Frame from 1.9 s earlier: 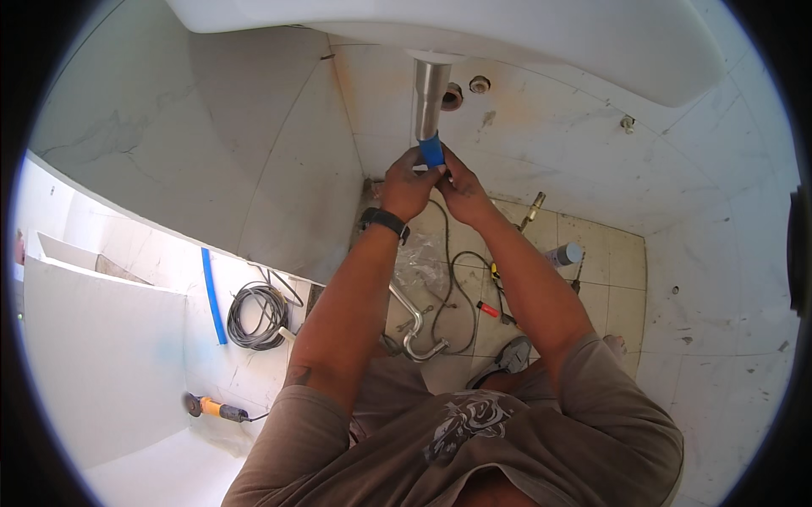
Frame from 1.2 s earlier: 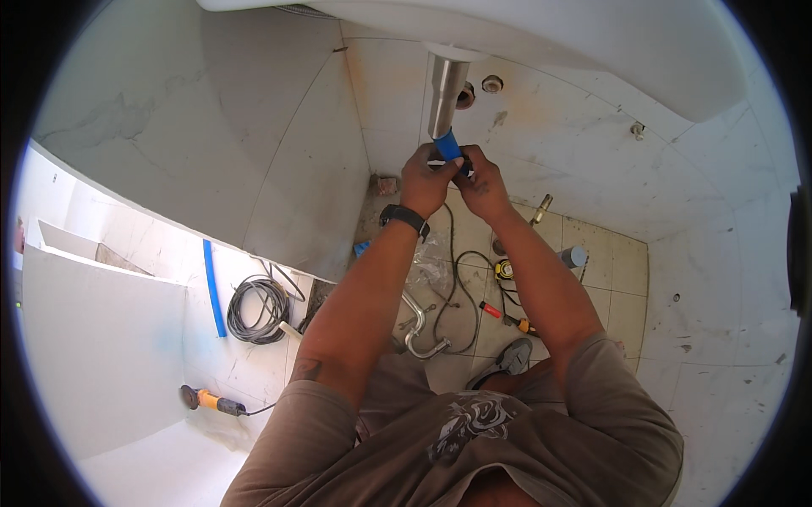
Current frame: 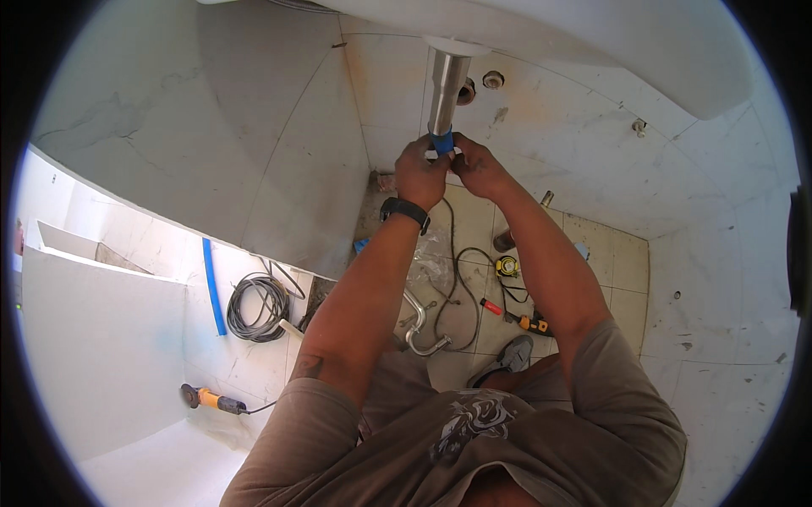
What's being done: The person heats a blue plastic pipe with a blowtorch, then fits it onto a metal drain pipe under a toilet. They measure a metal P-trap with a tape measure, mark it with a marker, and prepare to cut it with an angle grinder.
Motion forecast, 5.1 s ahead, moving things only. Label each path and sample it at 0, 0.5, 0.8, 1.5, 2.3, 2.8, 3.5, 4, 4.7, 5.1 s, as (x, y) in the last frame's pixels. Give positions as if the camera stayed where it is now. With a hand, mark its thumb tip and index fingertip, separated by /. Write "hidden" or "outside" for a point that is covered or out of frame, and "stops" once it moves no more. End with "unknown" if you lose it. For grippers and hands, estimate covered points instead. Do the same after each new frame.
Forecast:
right hand: (446, 159)/(441, 142) (444, 160)/(440, 144) (446, 161)/(442, 144) (444, 157)/(442, 148) (444, 165)/(446, 149) (428, 168)/(426, 155) (433, 165)/(429, 149) (431, 160)/(429, 143) (428, 163)/(433, 142) (649, 142)/(733, 110)

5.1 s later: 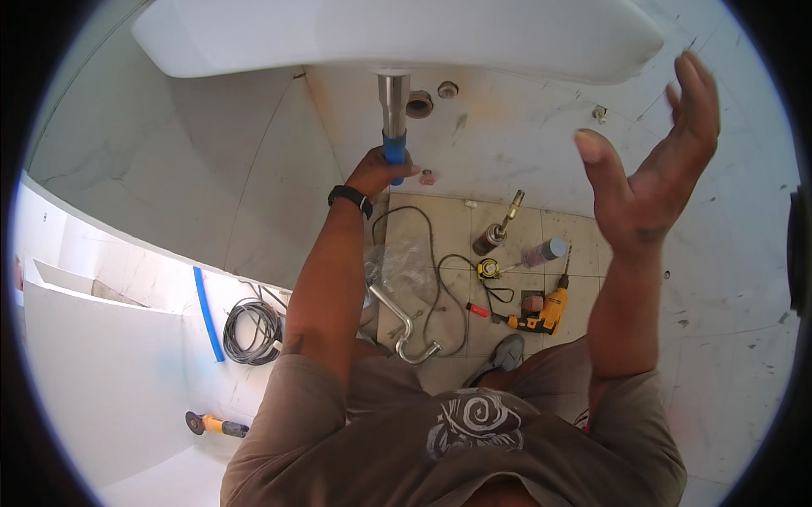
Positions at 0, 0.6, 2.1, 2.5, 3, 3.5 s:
short blue plastic pipe: (395, 156) (395, 151) (394, 147) (404, 149) (411, 144) (391, 153)
left hand: (417, 168)/(408, 165) (418, 152)/(408, 161) (423, 151)/(408, 159) (417, 199)/(403, 200) (418, 173)/(409, 165) (371, 185)/(363, 159)
right hand: (575, 122)/(662, 69) (517, 45)/outside (532, 58)/outside (524, 57)/outside (545, 53)/outside (615, 170)/(647, 134)

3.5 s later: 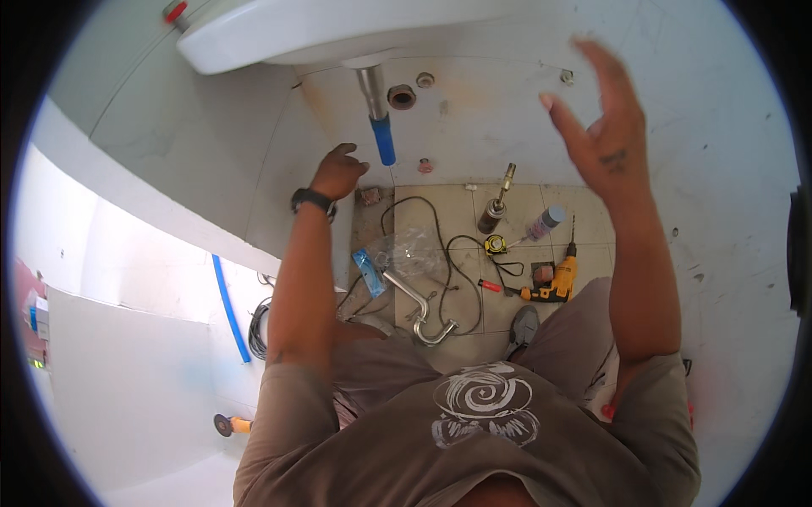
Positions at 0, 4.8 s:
left hand: (369, 170)/(360, 150) (460, 246)/(445, 224)
right hand: (549, 97)/(567, 59) (539, 222)/(529, 215)

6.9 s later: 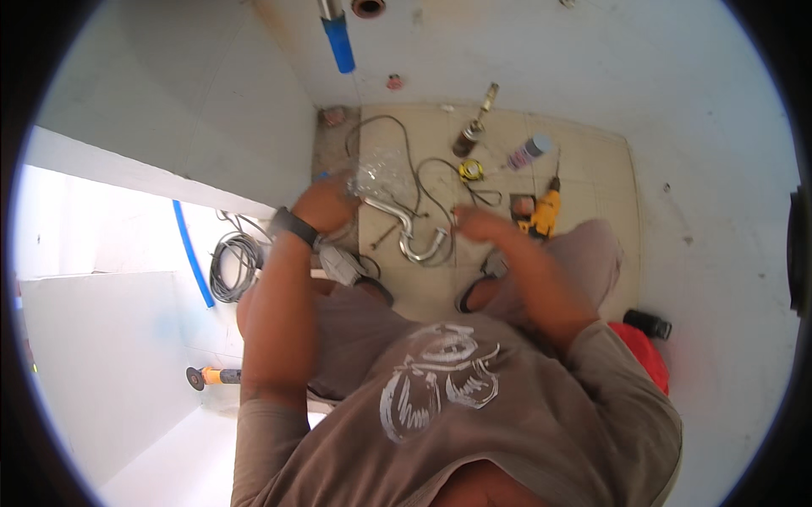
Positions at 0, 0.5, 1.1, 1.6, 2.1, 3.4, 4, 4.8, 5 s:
chrome metal P-trap: (406, 223) (406, 223) (402, 231) (408, 208) (389, 172) (407, 192) (407, 184) (406, 177) (396, 158)
left hand: (364, 195)/(355, 166) (373, 196)/(360, 165) (378, 206)/(368, 180) (392, 213)/(379, 191) (395, 187)/(394, 167) (403, 190)/(394, 182) (403, 181)/(395, 177) (401, 172)/(393, 171) (366, 153)/(376, 155)
right hand: (452, 225)/(459, 209) (568, 181)/(575, 170) (425, 255)/(426, 244) (420, 240)/(418, 222) (435, 224)/(438, 204) (406, 211)/(425, 185) (408, 204)/(427, 185) (405, 194)/(418, 170) (417, 147)/(446, 125)

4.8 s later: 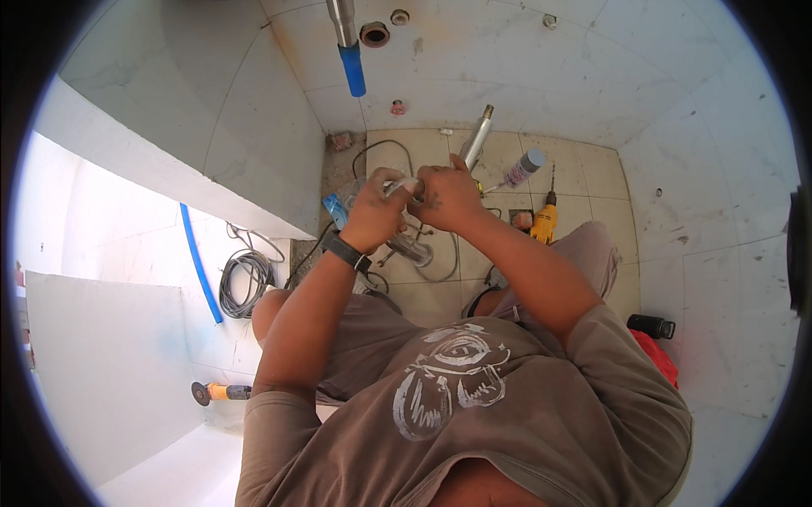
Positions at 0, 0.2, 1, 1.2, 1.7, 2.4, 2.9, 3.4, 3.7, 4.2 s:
chrome metal P-trap: (414, 188) (405, 170) (392, 147) (390, 142) (374, 118) (371, 105) (372, 91) (374, 89) (374, 92) (380, 86)
left hand: (410, 183)/(402, 184) (378, 167)/(386, 170) (414, 205)/(406, 171) (405, 195)/(396, 165) (385, 157)/(374, 140) (372, 138)/(363, 126) (365, 118)/(353, 118) (365, 114)/(351, 121) (362, 113)/(348, 122) (372, 105)/(359, 114)
right hand: (412, 206)/(424, 184) (423, 161)/(447, 143) (387, 117)/(406, 127) (384, 112)/(401, 130) (365, 94)/(380, 104) (378, 106)/(383, 102) (438, 188)/(438, 199) (445, 223)/(453, 227) (462, 243)/(469, 233) (467, 233)/(469, 227)

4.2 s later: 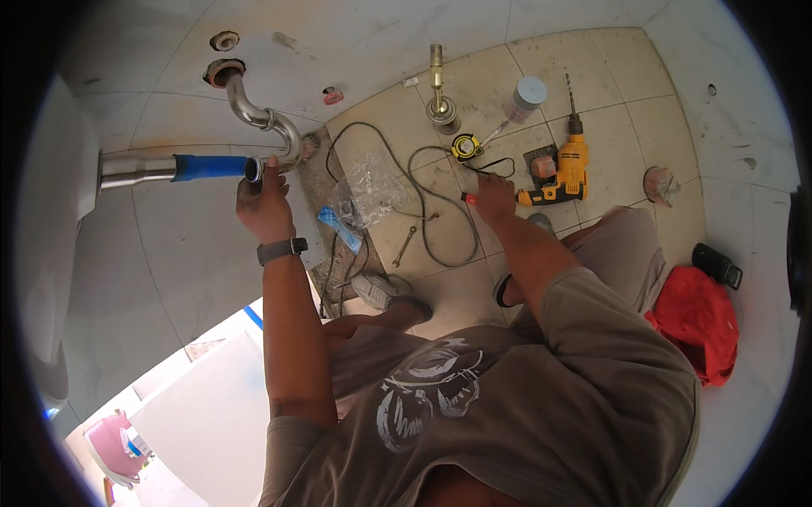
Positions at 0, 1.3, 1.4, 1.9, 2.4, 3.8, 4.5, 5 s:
chrome metal P-trap: (270, 122) (273, 117) (270, 120) (348, 265) (370, 295) (381, 307) (293, 272) (289, 272)
yellow and black tape measure: (466, 147) (419, 204) (412, 205) (407, 224) (395, 253) (402, 270) (450, 295) (319, 269)
left hand: (271, 157)/(270, 167) (282, 146)/(265, 150) (282, 150)/(265, 152) (330, 253)/(318, 230) (378, 263)/(378, 251) (388, 266)/(377, 265) (267, 227)/(264, 218) (265, 224)/(263, 214)
right hand: (482, 193)/(483, 182) (407, 206)/(417, 175) (413, 199)/(416, 171) (408, 208)/(401, 190) (390, 237)/(386, 212) (407, 282)/(409, 239) (429, 255)/(431, 270) (299, 233)/(298, 253)

